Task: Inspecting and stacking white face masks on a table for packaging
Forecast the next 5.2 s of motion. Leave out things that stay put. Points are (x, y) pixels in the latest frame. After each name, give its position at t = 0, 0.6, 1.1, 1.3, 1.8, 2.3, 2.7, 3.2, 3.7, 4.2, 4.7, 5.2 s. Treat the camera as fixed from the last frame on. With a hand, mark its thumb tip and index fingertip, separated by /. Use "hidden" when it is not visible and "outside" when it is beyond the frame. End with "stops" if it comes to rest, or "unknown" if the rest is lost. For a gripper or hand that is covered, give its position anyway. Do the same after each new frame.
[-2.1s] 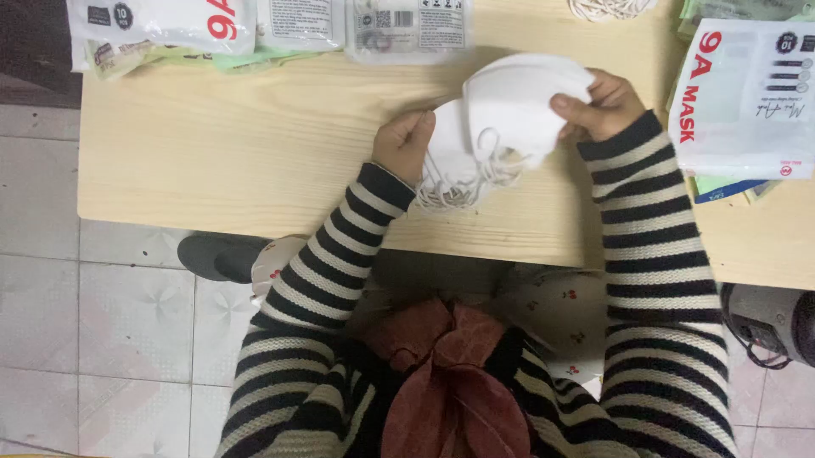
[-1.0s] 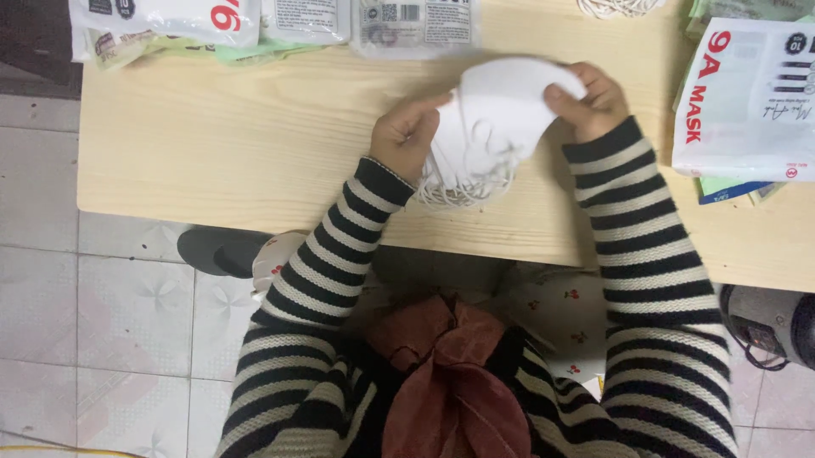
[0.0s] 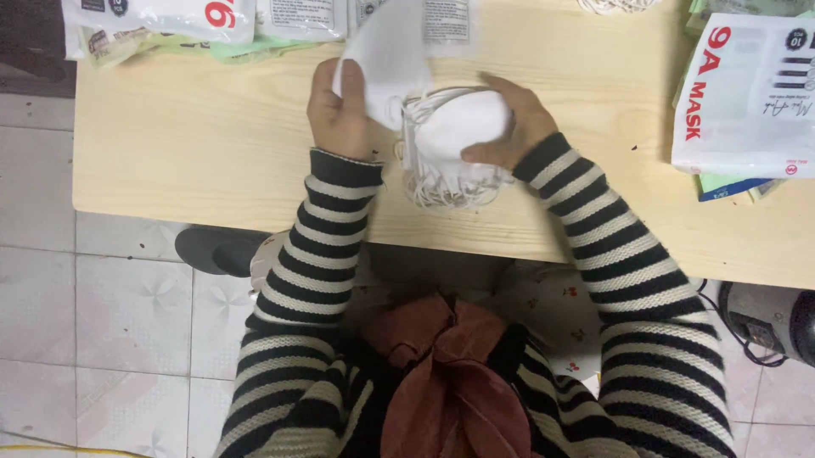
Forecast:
pile of white face masks: (456, 142) (576, 60) (561, 58) stops
stack of white face masks: (386, 61) (430, 101) (448, 129) (438, 123) (461, 127) (463, 141) (460, 143) (448, 131) (454, 137) (472, 144) (465, 145) (460, 143)
white face mask: hidden hidden (583, 49) (519, 93) (468, 122) hidden hidden hidden hidden hidden hidden hidden
white face mask: hidden hidden hidden hidden hidden (581, 49) (578, 53) (587, 63) (490, 139) (479, 144) hidden hidden
left hand: (349, 65)/(359, 64) (395, 85)/(404, 78) (422, 105)/(438, 105) (415, 99)/(430, 101) (422, 101)/(439, 99) (435, 115)/(453, 110) (434, 114)/(452, 115) (424, 105)/(441, 107) (428, 108)/(451, 109) (440, 119)/(457, 110) stops
right hand: (465, 158)/(484, 79) (587, 75)/(646, 17) (600, 39)/(621, 49) (531, 88)/(538, 68) (460, 118)/(476, 114) (578, 73)/(628, 26) (570, 79)/(618, 40) (627, 30)/(637, 41) (508, 105)/(516, 104) (532, 90)/(524, 90) (565, 78)/(603, 37) (591, 53)/(597, 56)

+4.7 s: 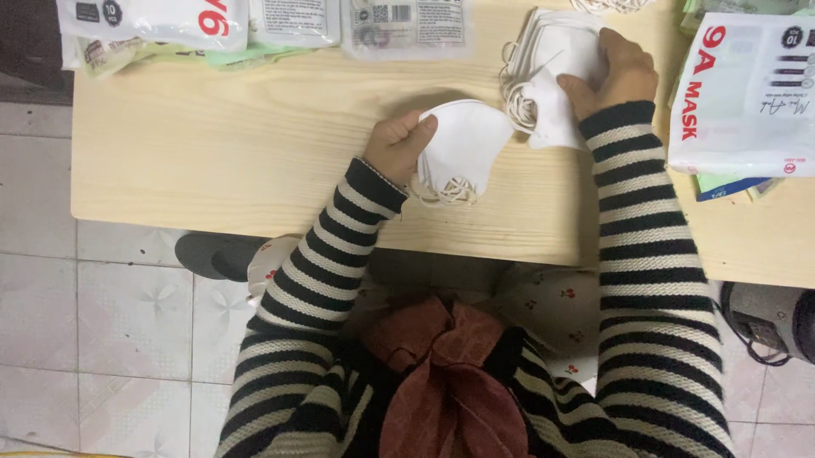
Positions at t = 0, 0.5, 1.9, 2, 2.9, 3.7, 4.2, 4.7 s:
stack of white face masks: (461, 148) (456, 146) (435, 113) (415, 95) (428, 107) (444, 150) (466, 163) (460, 146)
white face mask: (558, 102) (552, 105) (476, 206) (476, 206) (485, 203) (468, 178) (472, 171) hidden
left hand: (433, 121)/(450, 117) (431, 119)/(448, 116) (402, 95)/(412, 78) (380, 84)/(383, 59) (391, 91)/(398, 68) (436, 124)/(453, 114) (448, 137)/(461, 113) (431, 125)/(445, 102)
right hand: (561, 79)/(600, 37) (587, 54)/(593, 56) (482, 124)/(506, 71) (454, 174)/(457, 121) (488, 243)/(485, 217) (470, 145)/(474, 144) (470, 137)/(479, 134) (562, 84)/(612, 30)

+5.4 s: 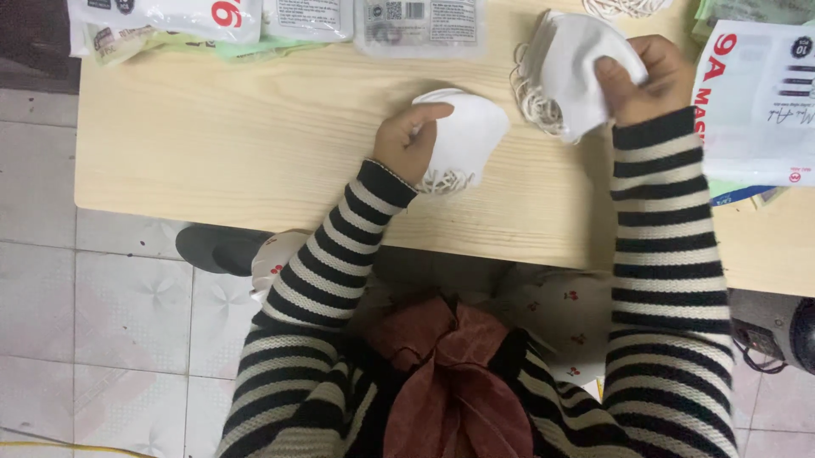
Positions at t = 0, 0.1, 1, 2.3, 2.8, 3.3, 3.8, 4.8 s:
stack of white face masks: (461, 137) (459, 134) (474, 151) (449, 144) (470, 151) (452, 146) (477, 153) (465, 139)
white face mask: (586, 71) (571, 92) (484, 153) hidden hidden hidden hidden hidden
white face mask: hidden hidden hidden (518, 130) (498, 147) (523, 132) (490, 152) hidden
left hand: (429, 123)/(450, 112) (437, 117)/(448, 107) (452, 123)/(450, 138) (441, 116)/(449, 126) (449, 121)/(463, 121) (444, 118)/(454, 125) (455, 127)/(461, 132) (429, 114)/(429, 111)
right hand: (600, 57)/(614, 65) (590, 73)/(602, 67) (587, 72)/(627, 41) (548, 100)/(558, 96) (521, 115)/(530, 111) (549, 102)/(559, 99) (511, 120)/(518, 118) (614, 73)/(625, 67)

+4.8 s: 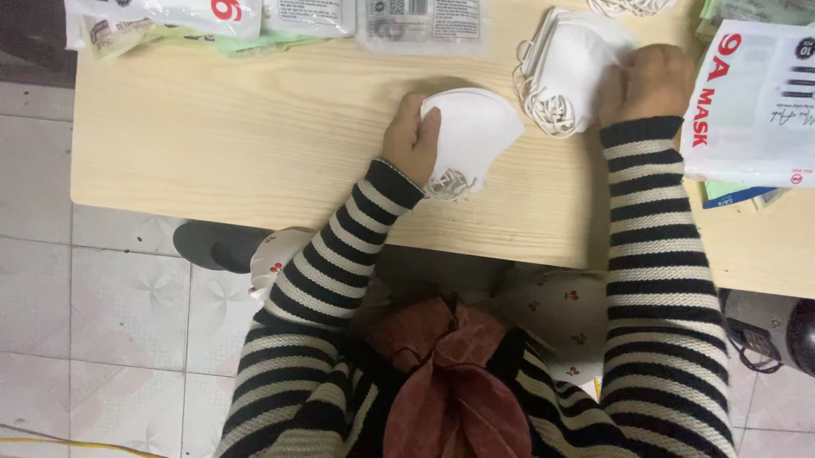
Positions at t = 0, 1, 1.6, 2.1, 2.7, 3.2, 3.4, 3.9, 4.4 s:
white face mask: hidden hidden (587, 57) (585, 65) (563, 113) (479, 138) hidden hidden hidden
white face mask: hidden hidden hidden hidden hidden hidden hidden (580, 60) (563, 97)
left hand: (433, 111)/(433, 108) (447, 116)/(458, 118) (441, 114)/(457, 107) (439, 111)/(454, 110) (436, 107)/(446, 118) (445, 113)/(458, 108) (441, 112)/(454, 109) (441, 112)/(455, 110) (437, 109)/(449, 100)
right hand: (619, 72)/(630, 66) (508, 113)/(519, 114) (581, 83)/(638, 33) (628, 48)/(634, 52) (575, 92)/(570, 89) (500, 114)/(509, 112) (573, 71)/(571, 74) (593, 79)/(625, 45) (591, 78)/(615, 55)

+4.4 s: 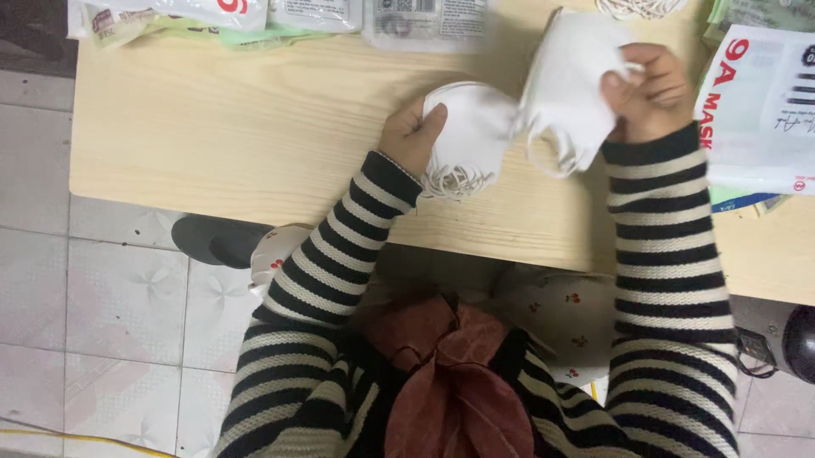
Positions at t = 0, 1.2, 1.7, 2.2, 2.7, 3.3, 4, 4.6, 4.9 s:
white face mask: (570, 99) (512, 111) (486, 136) hidden hidden hidden hidden hidden hidden
white face mask: hidden hidden hidden (594, 57) (592, 64) (533, 117) (480, 138) (488, 139) (480, 144)
left hand: (443, 108)/(456, 100) (438, 99)/(455, 91) (453, 118)/(460, 106) (451, 119)/(459, 108) (447, 116)/(455, 106) (438, 118)/(459, 104) (437, 101)/(455, 116) (431, 90)/(435, 131) (459, 102)/(418, 135)
right hand: (600, 80)/(625, 58) (561, 84)/(569, 87) (526, 99)/(531, 97) (587, 84)/(651, 29) (631, 61)/(639, 64) (566, 91)/(579, 84) (514, 108)/(522, 109) (518, 107)/(526, 107) (510, 108)/(517, 108)

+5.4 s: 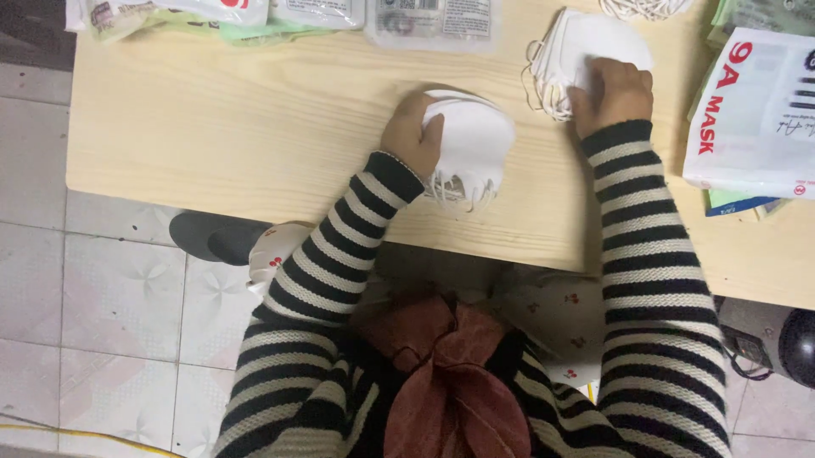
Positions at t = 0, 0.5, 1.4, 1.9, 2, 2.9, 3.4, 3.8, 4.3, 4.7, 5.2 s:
pile of white face masks: (583, 53) (583, 53) (583, 53) (583, 53) (583, 53) (583, 53) (583, 53) (583, 53) (583, 53) (583, 53) (568, 76)
white face mask: (601, 48) (591, 55) (488, 131) (518, 134) (503, 141) hidden hidden hidden hidden hidden hidden
white face mask: hidden hidden hidden hidden hidden (567, 70) (571, 72) (573, 70) (499, 133) (482, 145) hidden
left hand: (437, 118)/(440, 103) (430, 125)/(449, 120) (462, 117)/(470, 125) (453, 107)/(475, 97) (454, 105)/(475, 102) (453, 112)/(468, 115) (453, 114)/(471, 115) (453, 115)/(467, 124) (446, 104)/(459, 122) (454, 102)/(465, 115) (447, 114)/(456, 114)
right hand: (576, 89)/(593, 64) (598, 75)/(601, 78) (500, 124)/(525, 84) (546, 101)/(552, 104) (525, 110)/(532, 111) (571, 83)/(595, 65) (571, 91)/(616, 60) (591, 82)/(598, 82) (513, 133)/(515, 119) (474, 156)/(486, 119) (583, 91)/(619, 69)

